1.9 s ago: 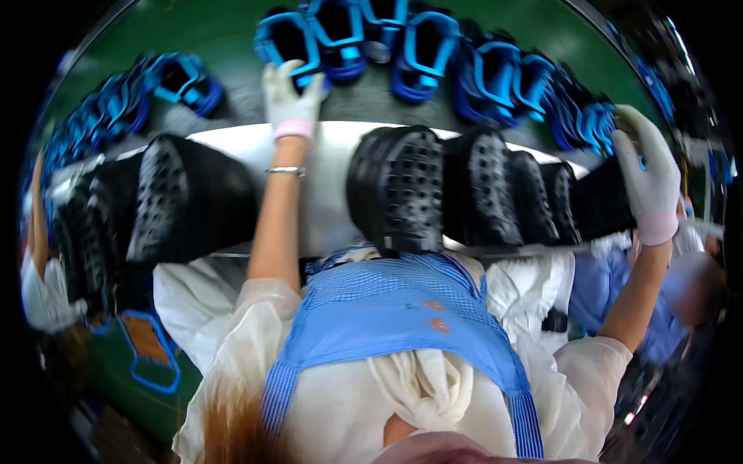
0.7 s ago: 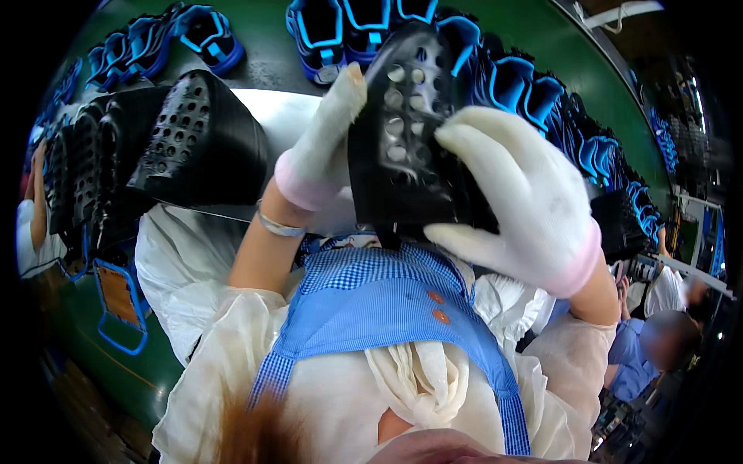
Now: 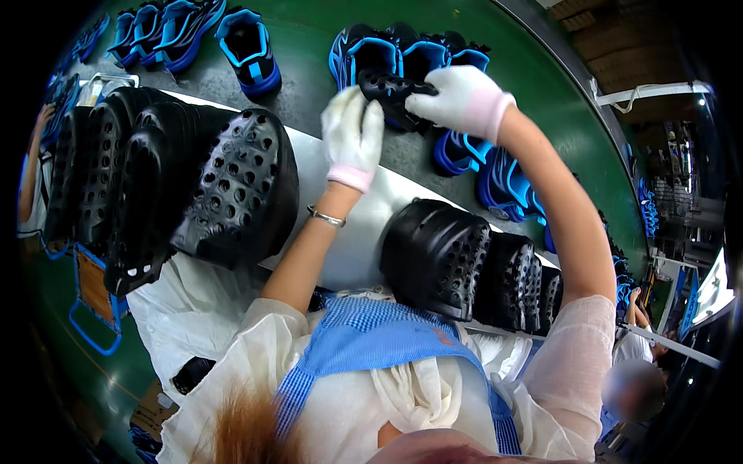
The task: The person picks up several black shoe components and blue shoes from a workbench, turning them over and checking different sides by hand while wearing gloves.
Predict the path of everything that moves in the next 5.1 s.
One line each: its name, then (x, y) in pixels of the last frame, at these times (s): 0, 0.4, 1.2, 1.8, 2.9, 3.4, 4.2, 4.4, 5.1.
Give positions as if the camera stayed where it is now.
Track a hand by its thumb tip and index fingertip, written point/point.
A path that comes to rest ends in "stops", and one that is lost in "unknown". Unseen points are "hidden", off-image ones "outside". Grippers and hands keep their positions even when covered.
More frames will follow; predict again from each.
black perforated shoe insert: (514, 282) (514, 282) (514, 282) (514, 282) (504, 271) (502, 217) (445, 118) (434, 95) hidden
blue and black sneaker: (362, 58) (354, 66) (347, 60) (316, 50) stops
blue and black sneaker: (424, 56) (424, 56) (424, 56) (420, 88) (441, 117) (489, 159) (410, 82) (403, 77) (382, 72)
blue and black sneaker: hidden hidden hidden (448, 101) (466, 100) stops
left hand: (378, 107)/(364, 91) (382, 118)/(370, 96) (364, 98)/(349, 73) (417, 119)/(408, 106) (427, 152)/(424, 124) (513, 203)/(530, 197) (431, 139)/(419, 117) (422, 134)/(414, 112) (418, 128)/(401, 127)
right hand: (412, 102)/(438, 107) (376, 91)/(380, 86) (366, 66)/(362, 60) (465, 118)/(471, 118) (506, 323)/(525, 311) (528, 294)/(553, 275) (467, 134)/(488, 150) (444, 92)/(469, 107) (400, 91)/(399, 86)

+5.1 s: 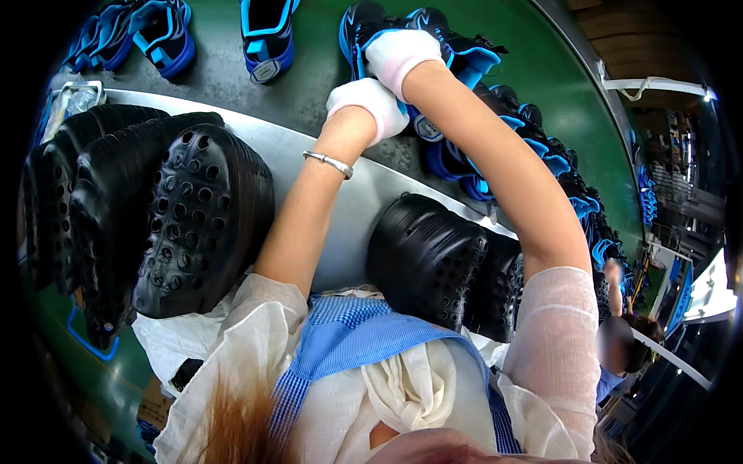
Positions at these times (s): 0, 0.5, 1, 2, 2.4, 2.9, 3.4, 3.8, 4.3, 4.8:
black perforated shoe insert: (455, 278) (455, 278) (455, 278) (446, 271) (460, 291) (413, 190) (417, 117) hidden hidden hidden
blue and black sneaker: (365, 46) (365, 46) (305, 39) stops
blue and black sneaker: (455, 64) (455, 64) (413, 55) (405, 108) (413, 137) (413, 137) (392, 69) (368, 65) (358, 62) (360, 62)
blue and black sneaker: hidden (461, 142) (459, 121) (462, 136) stops
left hand: (405, 111)/(386, 108) (390, 89)/(370, 84) (432, 94)/(412, 82) (420, 139)/(411, 104) (417, 156)/(409, 124) (398, 138)/(423, 119) (386, 137)/(383, 118) (385, 129)/(384, 109) (396, 124)/(372, 122) (380, 117)/(358, 115)
right hand: (385, 68)/(384, 62) (403, 56)/(412, 55) (450, 160)/(461, 145) (450, 328)/(476, 289) (466, 343)/(495, 306) (438, 267)/(457, 210) (442, 137)/(468, 140) (387, 88)/(395, 87) (384, 83)/(383, 76) (402, 89)/(405, 85)

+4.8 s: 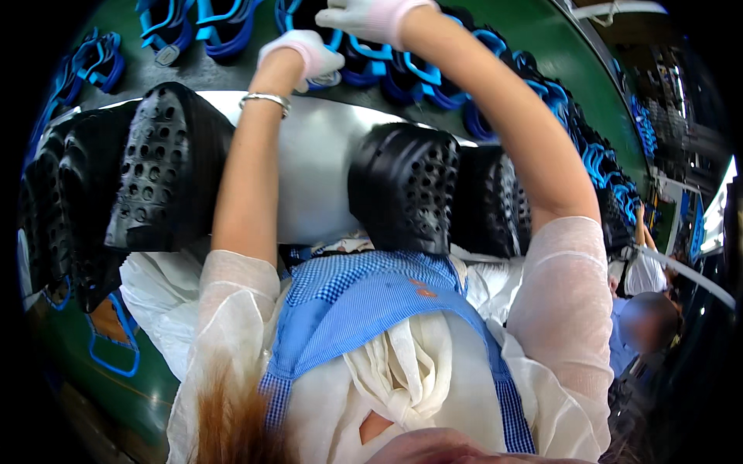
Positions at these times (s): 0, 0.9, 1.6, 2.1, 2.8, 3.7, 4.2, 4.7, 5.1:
black perforated shoe insert: (504, 203) (484, 196) (366, 73) (379, 35) (372, 10) hidden hidden hidden hidden
blue and black sneaker: (305, 23) (181, 28) stops
blue and black sneaker: (366, 58) (366, 58) (366, 58) (316, 2) (316, 3) (293, 8) (290, 7) (256, 17) (256, 17)
blue and black sneaker: hidden (393, 48) (393, 48) (393, 48) (393, 48) (393, 48) (393, 48) (353, 25) (383, 33)
blue and black sneaker: hidden (441, 54) (441, 54) (441, 54) (441, 54) (441, 54) (441, 54) (416, 36) (470, 91)
left hand: (334, 65)/(314, 70) (332, 49)/(327, 17) (368, 59)/(404, 57) (351, 51)/(327, 32) (347, 44)/(339, 36) (332, 46)/(315, 49) (324, 39)/(306, 45) (369, 63)/(352, 49) (394, 69)/(386, 47)
right hand: (340, 28)/(344, 26) (498, 258)/(518, 207) (414, 134)/(430, 76) (394, 47)/(428, 58) outside/(418, 11) (308, 15)/(314, 10) outside (410, 77)/(415, 56) (484, 106)/(489, 95)

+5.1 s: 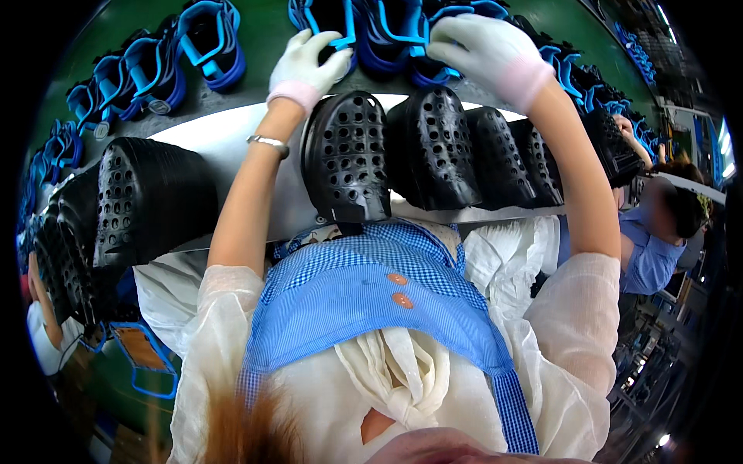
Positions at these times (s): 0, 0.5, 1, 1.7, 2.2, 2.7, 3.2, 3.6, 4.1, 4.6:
black perforated shoe insert: (353, 154) (353, 157) (328, 133) (312, 48) (344, 30) (335, 28) hidden hidden hidden hidden
blue and black sneaker: (325, 23) (317, 4) (317, 4) (317, 4) (317, 4) (320, 25) (315, 27) (300, 27) (287, 31) (286, 26)
left hand: (346, 52)/(334, 35) (299, 61)/(292, 44) (251, 43)/(334, 43) (269, 12)/(280, 14) outside outside (287, 8)/(277, 5) (337, 50)/(324, 46) (323, 61)/(310, 67) (312, 57)/(299, 71)
right hand: (432, 54)/(438, 44) (394, 218)/(389, 158) (393, 194)/(381, 121) (325, 79)/(366, 50) (358, 45)/(390, 38) (357, 18)/(383, 31) (302, 19)/(332, 16) (304, 24)/(308, 22) (309, 38)/(301, 28) (315, 26)/(322, 24)

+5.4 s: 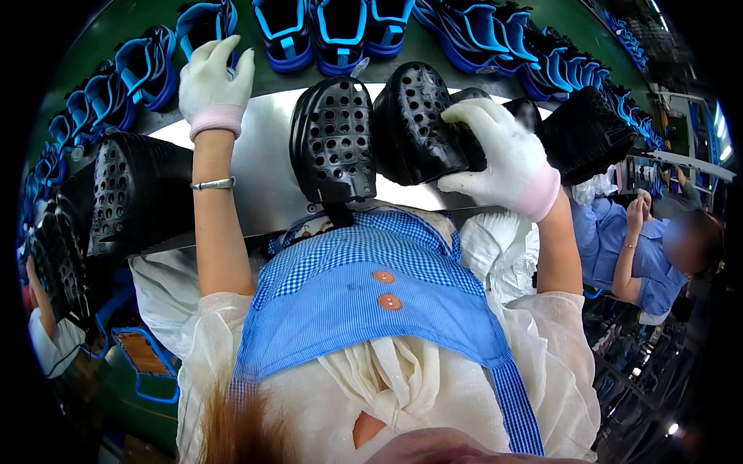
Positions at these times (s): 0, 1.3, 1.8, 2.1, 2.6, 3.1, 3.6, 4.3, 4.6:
black perforated shoe insert: (423, 122) (273, 67) (247, 39) (256, 30) (266, 6) hidden hidden hidden hidden
blue and black sneaker: (207, 32) (160, 64) stops
blue and black sneaker: (282, 35) (282, 35) (282, 35) (282, 35) (228, 13) (232, 18) (221, 27) (206, 46) (218, 56)
left hand: (245, 53)/(234, 39) (243, 51)/(295, 27) (220, 36)/(237, 25) (236, 36)/(249, 32) (274, 40)/(267, 34) (274, 48)/(272, 52) (265, 50)/(260, 57) (235, 71)/(222, 59) (243, 102)/(235, 87)
right hand: (451, 179)/(453, 117) (319, 114)/(299, 36) (257, 64)/(301, 38) (259, 38)/(297, 25) (252, 3)/outside (245, 23)/(260, 18) (239, 15)/(247, 17) (340, 106)/(338, 73) (383, 203)/(353, 141)

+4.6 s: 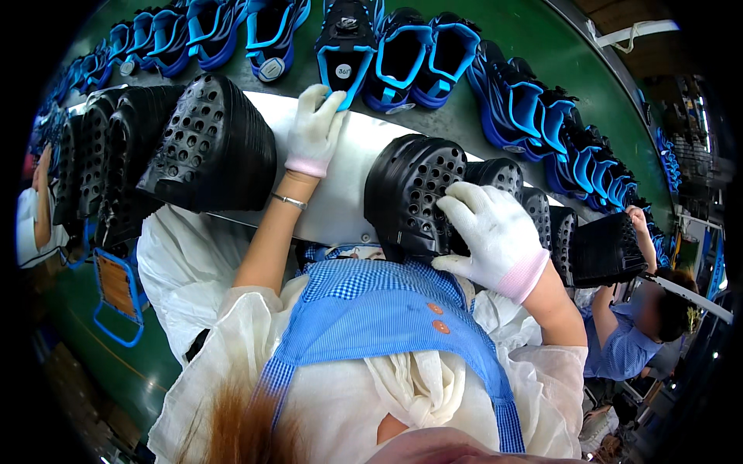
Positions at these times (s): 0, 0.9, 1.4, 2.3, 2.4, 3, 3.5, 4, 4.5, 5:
black perforated shoe insert: (432, 197) (471, 194) (442, 139) (439, 73) (431, 72) hidden hidden hidden hidden hidden
black perforated shoe insert: (499, 176) (499, 176) (499, 176) (499, 176) (499, 176) (499, 176) (499, 176) (499, 176) (493, 206) (505, 195)
blue and black sneaker: (346, 56) (311, 33) stops
blue and black sneaker: (397, 60) (399, 51) (429, 47) (387, 50) (387, 46) (376, 41) (390, 46) (337, 38) (351, 35) (358, 41)
left hand: (345, 110)/(344, 92) (407, 86)/(386, 62) (432, 59)/(461, 82) (418, 98)/(407, 77) (416, 105)/(409, 82) (413, 102)/(399, 108) (417, 94)/(397, 100) (348, 57)/(339, 26) (337, 64)/(355, 37) (452, 112)/(465, 92)
right hand: (447, 261)/(448, 203) (490, 261)/(506, 203) (471, 208)/(486, 145) (457, 88)/(482, 87) (447, 76)/(470, 75) (405, 62)/(401, 58) (398, 53)/(398, 53) (507, 154)/(512, 145) (503, 262)/(523, 214) (514, 262)/(541, 204)

